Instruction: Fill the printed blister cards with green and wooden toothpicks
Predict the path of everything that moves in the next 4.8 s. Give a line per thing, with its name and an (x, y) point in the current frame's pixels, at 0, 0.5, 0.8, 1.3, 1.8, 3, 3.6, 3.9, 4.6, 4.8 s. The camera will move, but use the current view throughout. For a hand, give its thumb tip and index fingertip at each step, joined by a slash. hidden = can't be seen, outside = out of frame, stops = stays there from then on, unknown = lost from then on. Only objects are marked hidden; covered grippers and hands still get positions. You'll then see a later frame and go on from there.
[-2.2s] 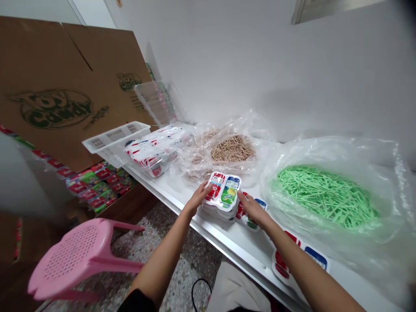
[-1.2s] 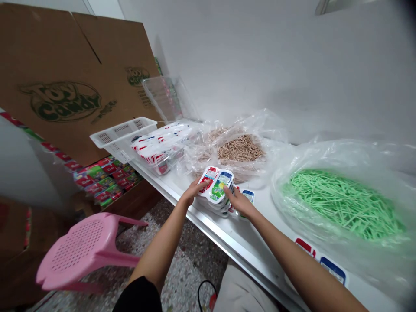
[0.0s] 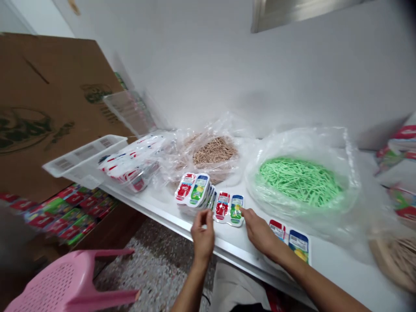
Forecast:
red and green printed blister card: (289, 243) (286, 240) (292, 242) (308, 246) (312, 246) (308, 224) (284, 218) (272, 199) (304, 163) (305, 163)
bunch of green toothpicks: hidden hidden hidden hidden hidden hidden hidden (304, 183) (318, 172) (314, 175)
left hand: (212, 214)/(212, 214) (276, 226)/(271, 230) (287, 231)/(277, 228) (312, 237)/(304, 234) (295, 227)/(266, 199) (316, 217)/(303, 215) (287, 205)/(282, 208) (276, 190)/(270, 194) (301, 156)/(301, 158) (305, 159)/(304, 166)
right hand: (249, 221)/(240, 209) (311, 242)/(309, 237) (307, 237)/(301, 225) (325, 241)/(314, 242) (323, 235)/(318, 245) outside (309, 196)/(309, 198) (306, 186)/(306, 188) (324, 162)/(312, 170) (321, 168)/(304, 172)

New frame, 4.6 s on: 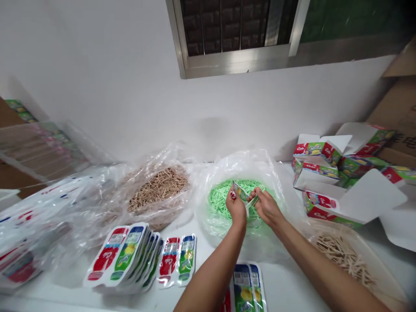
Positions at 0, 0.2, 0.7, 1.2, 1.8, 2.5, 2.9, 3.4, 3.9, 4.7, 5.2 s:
red and green printed blister card: (239, 194) (240, 194) (232, 218) (227, 236) (236, 253) (239, 291) (244, 294) (246, 299) (246, 302) stops
bunch of green toothpicks: (252, 200) (249, 205) (255, 214) (251, 227) (250, 245) (240, 248) (241, 250) (243, 252) (243, 254) (243, 257) (240, 258)
left hand: (236, 187)/(238, 187) (239, 189)/(242, 194) (234, 211)/(234, 218) (237, 237)/(226, 243) (232, 255)/(237, 249) (246, 267)/(243, 276) (246, 270)/(244, 280) (249, 274)/(248, 279) (250, 277)/(250, 281) (249, 278)/(251, 284) (247, 277)/(249, 286)
right hand: (253, 191)/(248, 198) (251, 198)/(242, 202) (254, 219)/(251, 218) (256, 236)/(250, 233) (254, 255)/(258, 257) (245, 254)/(247, 259) (249, 259)/(254, 263) (251, 259)/(247, 250) (256, 263)/(254, 264) (248, 261)/(246, 263) (246, 263)/(242, 258)

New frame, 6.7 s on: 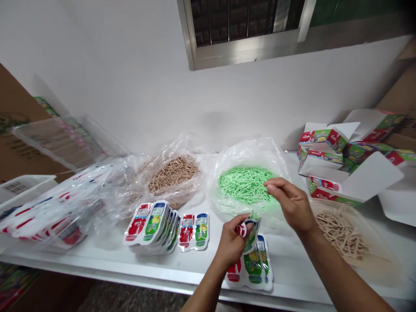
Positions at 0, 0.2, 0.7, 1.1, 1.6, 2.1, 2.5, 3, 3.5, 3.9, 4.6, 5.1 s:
red and green printed blister card: (248, 231) (244, 228) (249, 218) (247, 219) (248, 223) (250, 213) (263, 187) (316, 175) (310, 181) (286, 189) (262, 210) (251, 220)
bunch of wooden toothpicks: hidden hidden hidden hidden hidden hidden hidden (341, 208) (354, 210) (301, 211) (272, 213) (263, 215)
left hand: (253, 224)/(256, 216) (248, 220)/(249, 211) (249, 217)/(252, 214) (248, 220)/(246, 225) (249, 221)/(247, 224) (252, 211)/(249, 215) (263, 186)/(263, 192) (318, 177)/(321, 179) (310, 180)/(313, 187) (286, 187)/(290, 197) (259, 201)/(263, 206) (258, 220)/(254, 226)
right hand: (270, 186)/(265, 186) (266, 188)/(264, 179) (269, 215)/(264, 218) unknown

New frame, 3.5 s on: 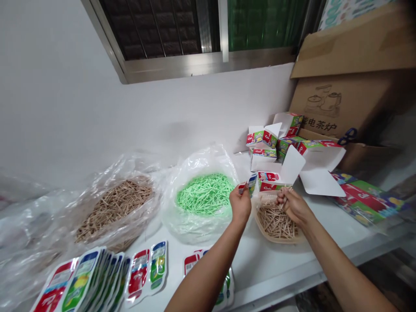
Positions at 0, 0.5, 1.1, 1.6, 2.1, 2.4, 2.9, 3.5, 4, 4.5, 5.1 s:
red and green printed blister card: (248, 185) (230, 199) (208, 230) (198, 245) (202, 251) (211, 268) (203, 287) (195, 296) (197, 300) (200, 297) (199, 301)
bunch of wooden toothpicks: (283, 202) (242, 219) (219, 228) (204, 238) (212, 241) (206, 243) (194, 237) (191, 240) stops
left hand: (248, 185)/(252, 190) (228, 198)/(235, 205) (203, 222)/(210, 224) (204, 243)/(202, 252) (199, 263)/(208, 242) (203, 261)/(208, 256) (201, 249)/(209, 251) (194, 253)/(205, 258) (195, 256)/(205, 259) (197, 252)/(207, 253) (194, 257)/(207, 257)
right hand: (283, 187)/(281, 192) (243, 211)/(235, 213) (225, 232)/(222, 235) (209, 245)/(204, 247) (215, 245)/(203, 229) (214, 246)/(194, 232) (194, 225)/(195, 233) (194, 242)/(197, 249) (196, 245)/(195, 248) (201, 243)/(201, 246) (198, 242)/(198, 244)

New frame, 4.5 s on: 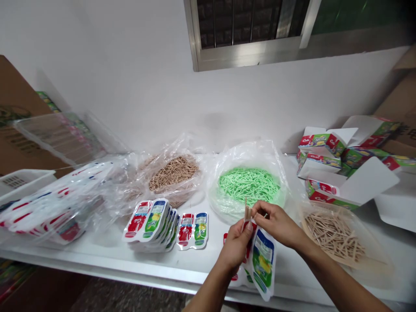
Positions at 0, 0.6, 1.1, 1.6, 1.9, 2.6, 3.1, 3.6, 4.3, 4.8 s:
red and green printed blister card: (256, 258) (256, 260) (258, 262) (259, 263) (259, 262) (237, 231) (212, 238) (191, 234) (193, 233) (192, 229)
red and green printed blister card: (240, 274) (240, 274) (240, 274) (240, 274) (240, 274) (240, 274) (240, 274) (240, 274) (240, 274) (239, 255)
bunch of wooden toothpicks: (247, 212) (247, 214) (246, 213) (248, 218) (248, 222) hidden hidden hidden hidden hidden
left hand: (255, 224)/(261, 228) (254, 226)/(262, 231) (254, 228)/(262, 232) (253, 229)/(264, 231) (252, 229)/(262, 234) (226, 224)/(234, 220) (208, 237)/(198, 218) (176, 262)/(181, 253) (202, 254)/(201, 255) (227, 249)/(227, 253)
right hand: (255, 218)/(255, 220) (253, 216)/(252, 218) (256, 219)/(256, 222) (253, 217)/(254, 223) (253, 219)/(253, 226) (256, 231)/(254, 228) (220, 237)/(220, 240) (198, 227)/(202, 230) (208, 222)/(213, 222) (252, 238)/(255, 243)

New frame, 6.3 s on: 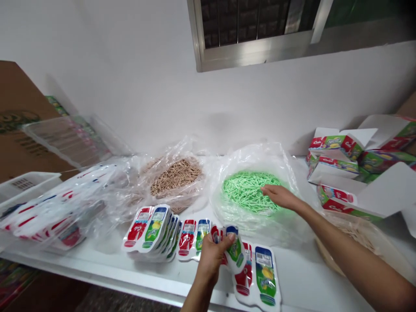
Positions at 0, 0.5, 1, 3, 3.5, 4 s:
red and green printed blister card: (228, 248) (238, 237) (224, 234) (247, 172) (250, 199) (248, 212)
bunch of green toothpicks: hidden hidden hidden (262, 190) (268, 196) (261, 206)
left hand: (236, 235)/(233, 234) (245, 229)/(243, 228) (229, 222)/(229, 223) (250, 172)/(251, 180) (253, 200)/(249, 207) (247, 212)/(248, 216)
right hand: (260, 190)/(263, 198) (273, 193)/(275, 193) (251, 196)/(251, 190) (270, 194)/(265, 197) (273, 202)/(274, 206) (269, 211)/(274, 215)

